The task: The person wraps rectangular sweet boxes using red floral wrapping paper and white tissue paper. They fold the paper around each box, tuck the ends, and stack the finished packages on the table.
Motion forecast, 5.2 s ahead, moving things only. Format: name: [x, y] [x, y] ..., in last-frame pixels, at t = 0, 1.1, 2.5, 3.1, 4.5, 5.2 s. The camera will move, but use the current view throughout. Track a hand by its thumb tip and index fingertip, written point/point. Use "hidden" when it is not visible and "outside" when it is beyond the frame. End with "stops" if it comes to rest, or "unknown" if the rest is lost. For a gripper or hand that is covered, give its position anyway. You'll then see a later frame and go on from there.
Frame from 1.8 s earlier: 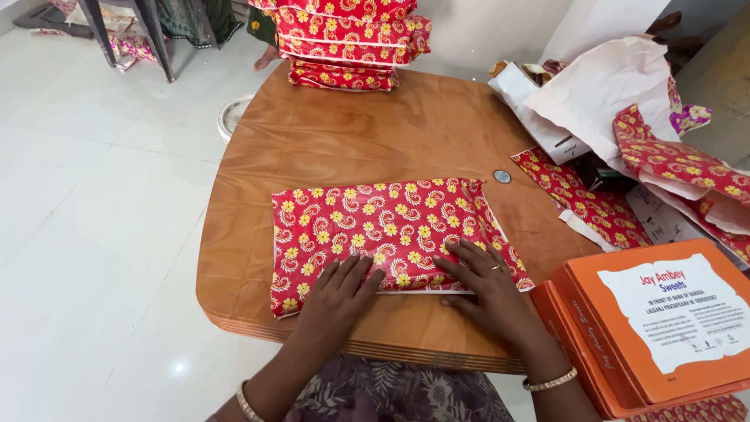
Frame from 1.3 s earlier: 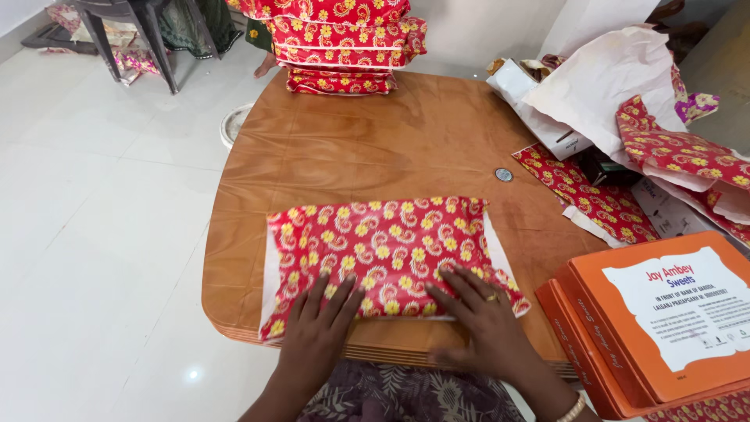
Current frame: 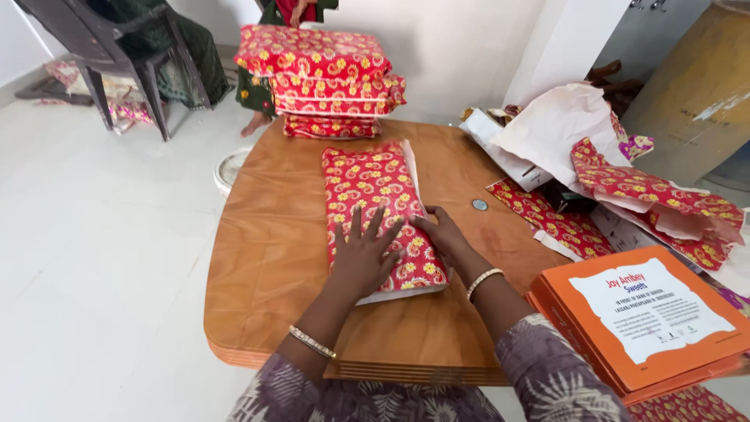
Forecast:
left hand: [405, 254]/[403, 217] [419, 282]/[437, 255] [428, 291]/[425, 284] [341, 296]/[362, 274] [339, 292]/[356, 281] [344, 278]/[350, 271]
right hand: [412, 216]/[420, 209] [440, 277]/[444, 263] [446, 285]/[431, 272] [442, 285]/[428, 276] [441, 283]/[427, 267] [437, 287]/[418, 262]

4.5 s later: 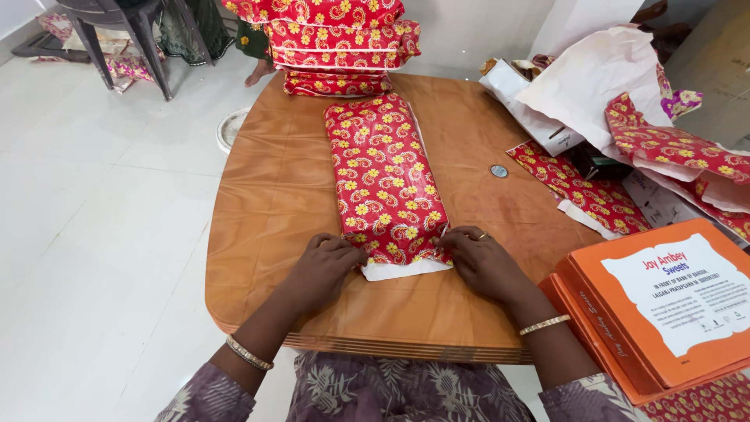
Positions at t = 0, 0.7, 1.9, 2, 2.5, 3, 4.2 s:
left hand: [346, 269]/[364, 257] [351, 255]/[357, 247] [346, 229]/[348, 225] [346, 227]/[348, 224] [360, 260]/[373, 249] [366, 253]/[376, 243] [370, 254]/[376, 247]
right hand: [456, 259]/[440, 243] [451, 264]/[430, 237] [442, 273]/[427, 237] [443, 258]/[428, 234] [443, 252]/[430, 242] [440, 235]/[430, 232] [427, 243]/[430, 236]

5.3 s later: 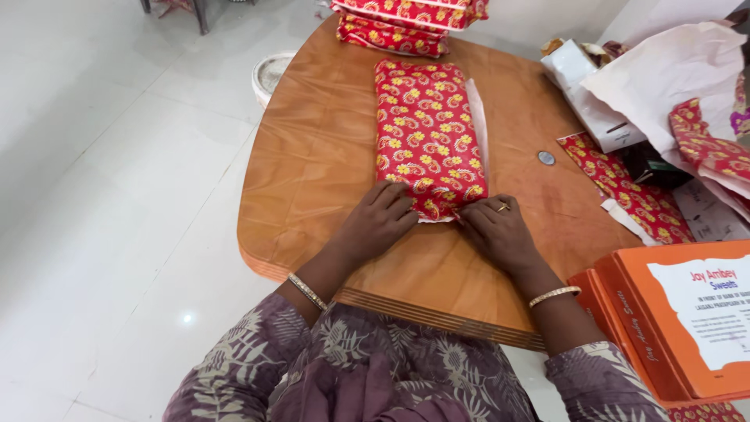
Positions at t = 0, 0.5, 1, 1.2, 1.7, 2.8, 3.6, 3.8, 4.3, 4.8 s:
box wrapped in red floral paper: [428, 138] [428, 139] [428, 137] [430, 137] [428, 137] [435, 159] [424, 160] [425, 168] [426, 193] [428, 195]
left hand: [407, 224]/[408, 216] [410, 219]/[412, 208] [424, 226]/[421, 205] [429, 207]/[423, 199] [432, 194]/[422, 187] [456, 217]/[449, 211] [463, 228]/[459, 220] [464, 228]/[463, 216] [391, 115]/[355, 99] [396, 116]/[383, 114]
right hand: [459, 224]/[462, 215] [453, 228]/[461, 214] [456, 216]/[460, 210] [458, 205]/[463, 200] [453, 203]/[462, 202] [453, 168]/[448, 137] [445, 108]/[475, 104] [444, 110]/[464, 107] [449, 119]/[460, 112] [441, 113]/[453, 110]

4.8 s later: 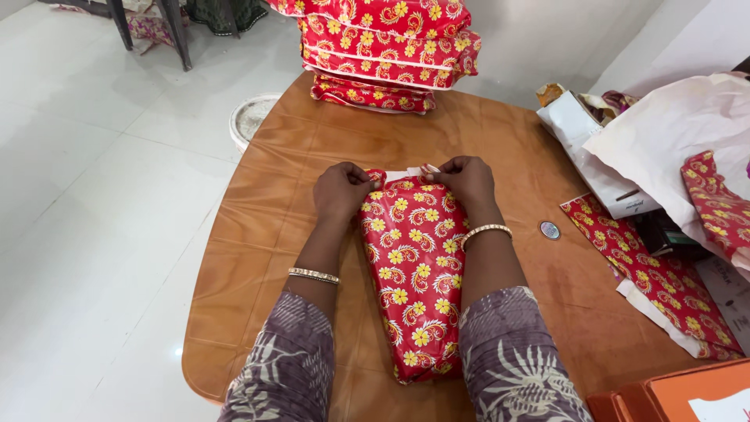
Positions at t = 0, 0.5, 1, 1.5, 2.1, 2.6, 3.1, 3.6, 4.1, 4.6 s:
box wrapped in red floral paper: [416, 272] [416, 275] [414, 274] [413, 271] [418, 280] [419, 280] [414, 278] [404, 288] [426, 305] [428, 308]
left hand: [378, 187]/[364, 183] [382, 185]/[371, 188] [378, 184]/[366, 192] [384, 186]/[364, 170] [386, 178]/[375, 187] [402, 191]/[409, 157] [422, 219]/[423, 187] [423, 242]/[402, 198] stops
right hand: [429, 179]/[443, 174] [431, 176]/[430, 181] [428, 182]/[437, 162] [430, 181]/[433, 179] [433, 176]/[442, 190] [433, 196]/[440, 185] [431, 196]/[447, 181] [414, 205]/[426, 182] [500, 226]/[492, 195] outside/[505, 383]

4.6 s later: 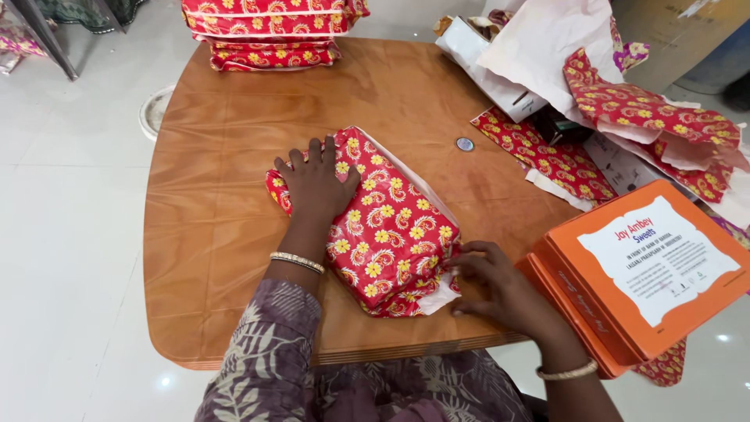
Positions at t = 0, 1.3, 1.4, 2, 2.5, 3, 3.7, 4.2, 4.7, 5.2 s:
box wrapped in red floral paper: [369, 223] [356, 224] [350, 229] [273, 148] outside outside outside stops
orange and cream sweet box: [645, 267] [645, 267] [645, 267] [645, 267] [645, 267] [645, 267] [645, 267] [645, 267] [653, 247] [615, 217]
left hand: [355, 171]/[325, 137] [337, 173]/[306, 141] [328, 177]/[294, 145] [86, 175]/[154, 136] outside outside [277, 3]/outside [536, 281]/[510, 204] [581, 331]/[574, 217] [533, 225]/[517, 176]
right hand: [457, 311]/[449, 265] [424, 263]/[426, 233] [418, 266]/[422, 236] [386, 198]/[372, 200] outside outside outside [613, 223]/[597, 176] [699, 303]/outside [724, 215]/[738, 189]

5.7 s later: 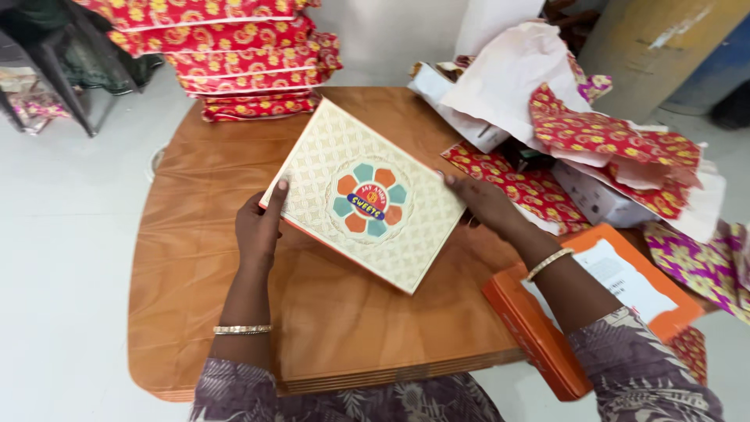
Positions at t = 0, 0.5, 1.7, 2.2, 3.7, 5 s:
orange and cream sweet box: [367, 197] [341, 255] [286, 228] [258, 223] [313, 227] [369, 224]
red floral wrapping sheet with white back: [609, 141] [609, 141] [481, 118] [433, 193] [407, 194] [360, 245]
left hand: [283, 183]/[284, 199] [265, 203]/[274, 205] [175, 217]/[185, 219] [141, 244]/[150, 244] [180, 212]/[209, 195] [282, 240]/[280, 251]
right hand: [448, 178]/[454, 207] [467, 191]/[476, 173] [575, 25]/[559, 36] [473, 199]/[491, 165] [418, 111]/[426, 73] [425, 248]/[423, 209]

